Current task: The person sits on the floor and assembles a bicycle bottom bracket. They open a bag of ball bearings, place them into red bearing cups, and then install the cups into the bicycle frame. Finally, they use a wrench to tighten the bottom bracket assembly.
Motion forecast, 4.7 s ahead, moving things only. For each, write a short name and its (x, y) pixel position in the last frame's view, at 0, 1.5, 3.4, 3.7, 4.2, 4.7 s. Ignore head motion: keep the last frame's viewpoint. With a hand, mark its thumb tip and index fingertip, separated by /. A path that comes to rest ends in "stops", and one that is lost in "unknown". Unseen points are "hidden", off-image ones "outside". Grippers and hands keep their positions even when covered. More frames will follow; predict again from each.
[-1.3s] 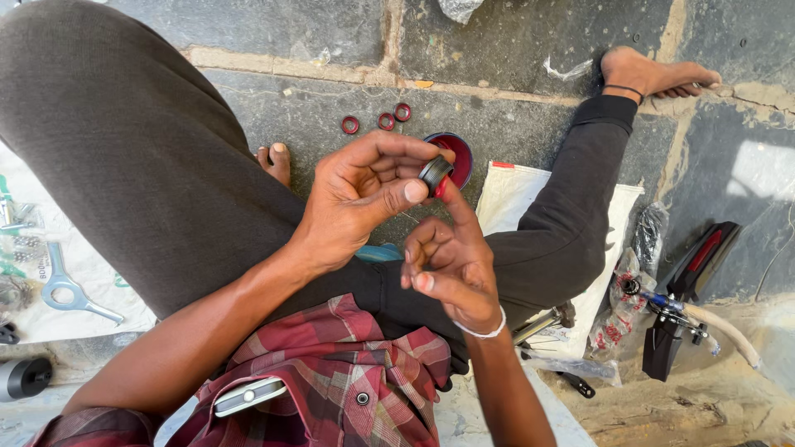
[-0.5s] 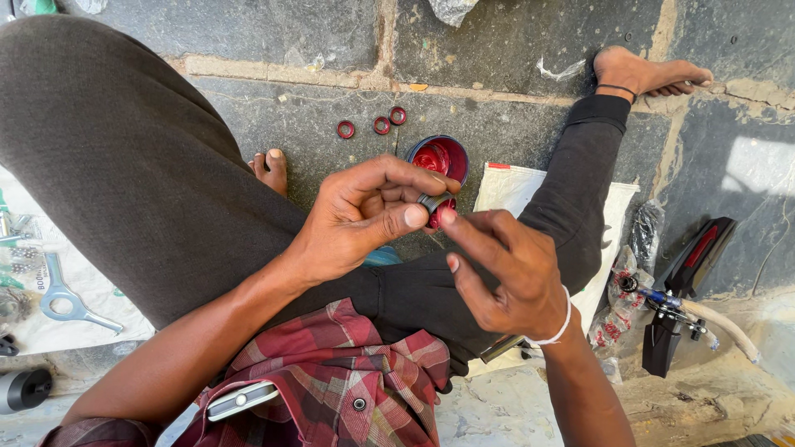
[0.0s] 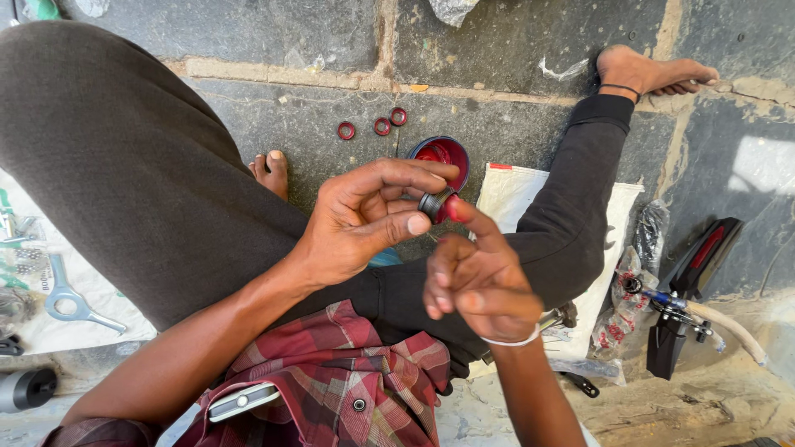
black bearing cup with red grease: (439, 206) (420, 214) hidden hidden hidden hidden
maroon patterned rag: hidden hidden (217, 349) (115, 312) (45, 297) (75, 277)
left hand: (420, 225)/(433, 187) (421, 224)/(433, 204) (212, 341)/(184, 309) (51, 286)/(86, 275) outside (41, 271)/(27, 276)

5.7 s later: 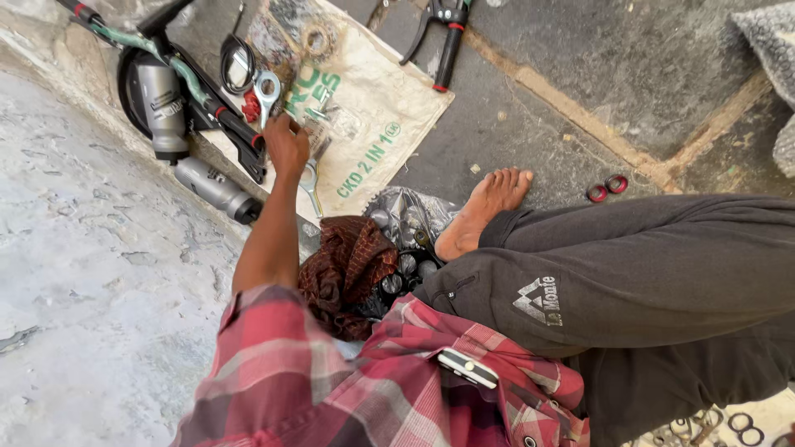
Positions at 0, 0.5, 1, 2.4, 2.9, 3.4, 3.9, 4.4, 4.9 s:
small clear plastic bag: hidden (709, 148) outside outside (772, 427) (778, 395) (782, 370) (752, 371) (742, 352)
bunch of steel ball bearings: hidden (729, 150) outside hidden hidden hidden (789, 368) (707, 358) (691, 331)
left hand: (303, 128)/(296, 130) (638, 166)/(602, 156) outside (774, 437)/(748, 431) outside/(782, 435) outside (729, 284)/outside (712, 292)/(742, 334) (709, 281)/(743, 320)
right hand: (682, 230)/(711, 208) outside outside outside outside outside (781, 389)/outside (773, 401)/outside (766, 384)/(788, 385)

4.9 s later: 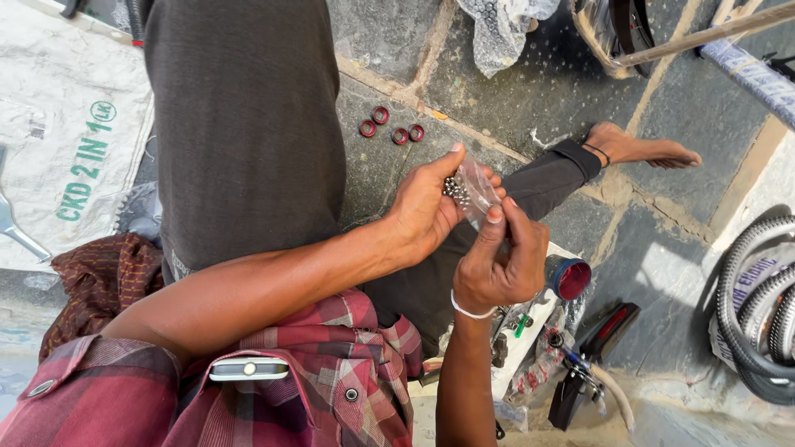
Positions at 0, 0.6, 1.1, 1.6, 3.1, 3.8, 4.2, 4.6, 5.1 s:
small clear plastic bag: (477, 189) (489, 189) (494, 163) (497, 143) stops
bunch of steel ball bearings: (456, 191) (430, 181) (375, 171) (405, 166) (404, 172) (403, 175) (403, 174) (403, 171) (406, 162)
left hand: (454, 146)/(482, 167) (433, 148)/(449, 166) (382, 144)/(390, 160) (409, 157)/(417, 154) (414, 144)/(419, 163) (410, 164)/(419, 165) (409, 162)/(417, 163) stops
right hand: (500, 206)/(510, 201) (523, 204)/(527, 193) (438, 160)/(413, 155) (447, 156)/(421, 146) stops

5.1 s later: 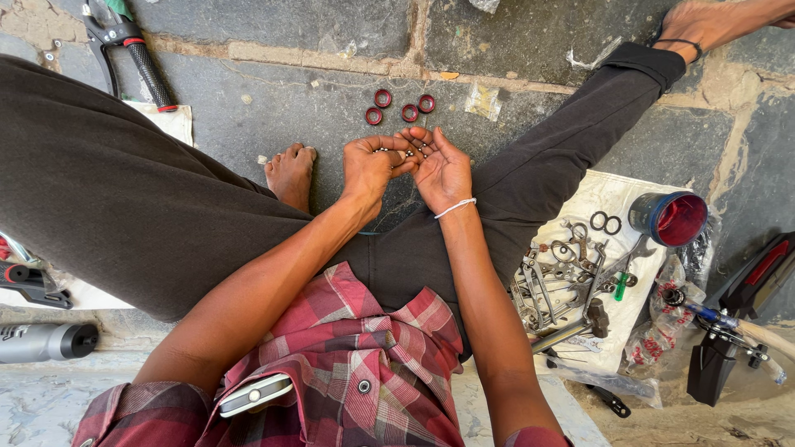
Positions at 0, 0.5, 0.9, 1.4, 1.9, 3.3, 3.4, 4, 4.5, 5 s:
black bearing cup with red grease: (426, 103) (426, 103) (426, 103) (426, 103) (426, 103) (426, 103) (426, 103) (426, 103) (425, 102) (353, 129)
bunch of steel ball bearings: (397, 154) (394, 152) (400, 165) (401, 167) (403, 167) (403, 167) (404, 167) (379, 161) (354, 156) (365, 150)
left hand: (401, 154)/(406, 146) (406, 148)/(409, 144) (407, 142)/(416, 150) (407, 151)/(417, 151) (406, 154)/(416, 153) (406, 155)/(416, 151) (405, 156)/(414, 152) (403, 155)/(411, 146) (340, 119)/(359, 138) (356, 110)/(371, 125)
right hand: (441, 128)/(417, 133) (439, 132)/(416, 136) (446, 129)/(426, 133) (451, 125)/(427, 129) (450, 125)/(426, 129) (446, 128)/(422, 134) (446, 128)/(423, 134) (441, 128)/(425, 138) (436, 119)/(440, 90) (383, 145)/(384, 110)

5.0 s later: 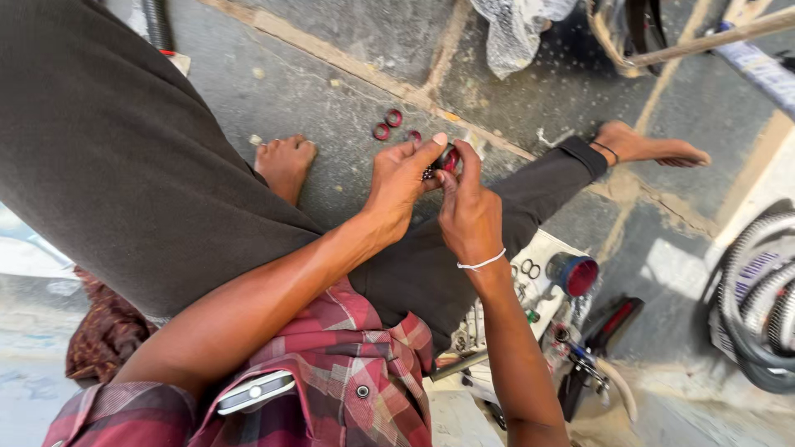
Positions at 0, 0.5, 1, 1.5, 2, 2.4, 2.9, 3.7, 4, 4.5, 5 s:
black bearing cup with red grease: (448, 159) (440, 160) (441, 163) (448, 164) (449, 162) (455, 159) (449, 158) (448, 158) (453, 154) (463, 148) (463, 148)
bunch of steel ball bearings: (427, 174) (420, 176) (422, 178) (427, 180) (430, 178) (432, 178) (427, 174) (399, 164) (412, 167) (413, 156) (416, 160)
left hand: (434, 137)/(439, 154) (430, 139)/(437, 156) (433, 142)/(442, 158) (437, 142)/(445, 158) (437, 143)/(444, 161) (440, 143)/(446, 163) (439, 140)/(444, 159) (391, 131)/(403, 147) (418, 151)/(424, 154) (416, 157)/(425, 153) (421, 146)/(428, 146)
right hand: (446, 174)/(459, 146) (471, 159)/(468, 150) (461, 175)/(449, 152) (473, 204)/(456, 158) (462, 213)/(456, 162) (463, 207)/(459, 164) (464, 207)/(455, 162) (445, 160)/(467, 136) (460, 139)/(447, 134) (453, 146)/(430, 140) (462, 145)/(440, 138)

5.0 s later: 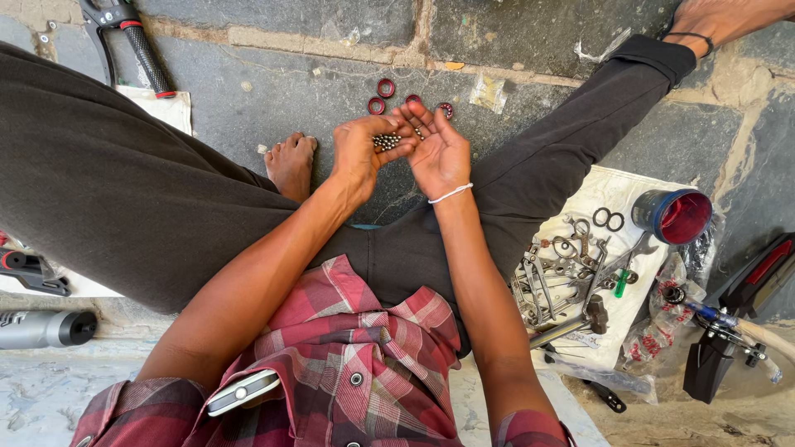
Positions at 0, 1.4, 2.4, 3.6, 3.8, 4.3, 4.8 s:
bunch of steel ball bearings: (386, 142) (377, 136) (390, 149) (389, 154) (391, 152) (379, 142) (327, 140)
left hand: (387, 125)/(396, 122) (386, 141)/(397, 128) (389, 143)/(398, 131) (392, 140)/(401, 133) (391, 143)/(400, 134) (392, 146)/(401, 134) (307, 103)/(332, 120)
right hand: (442, 110)/(413, 109) (427, 113)/(400, 117) (438, 112)/(410, 113) (437, 114)/(411, 116) (436, 113)/(410, 115) (426, 116)/(404, 118) (400, 110)/(407, 107)

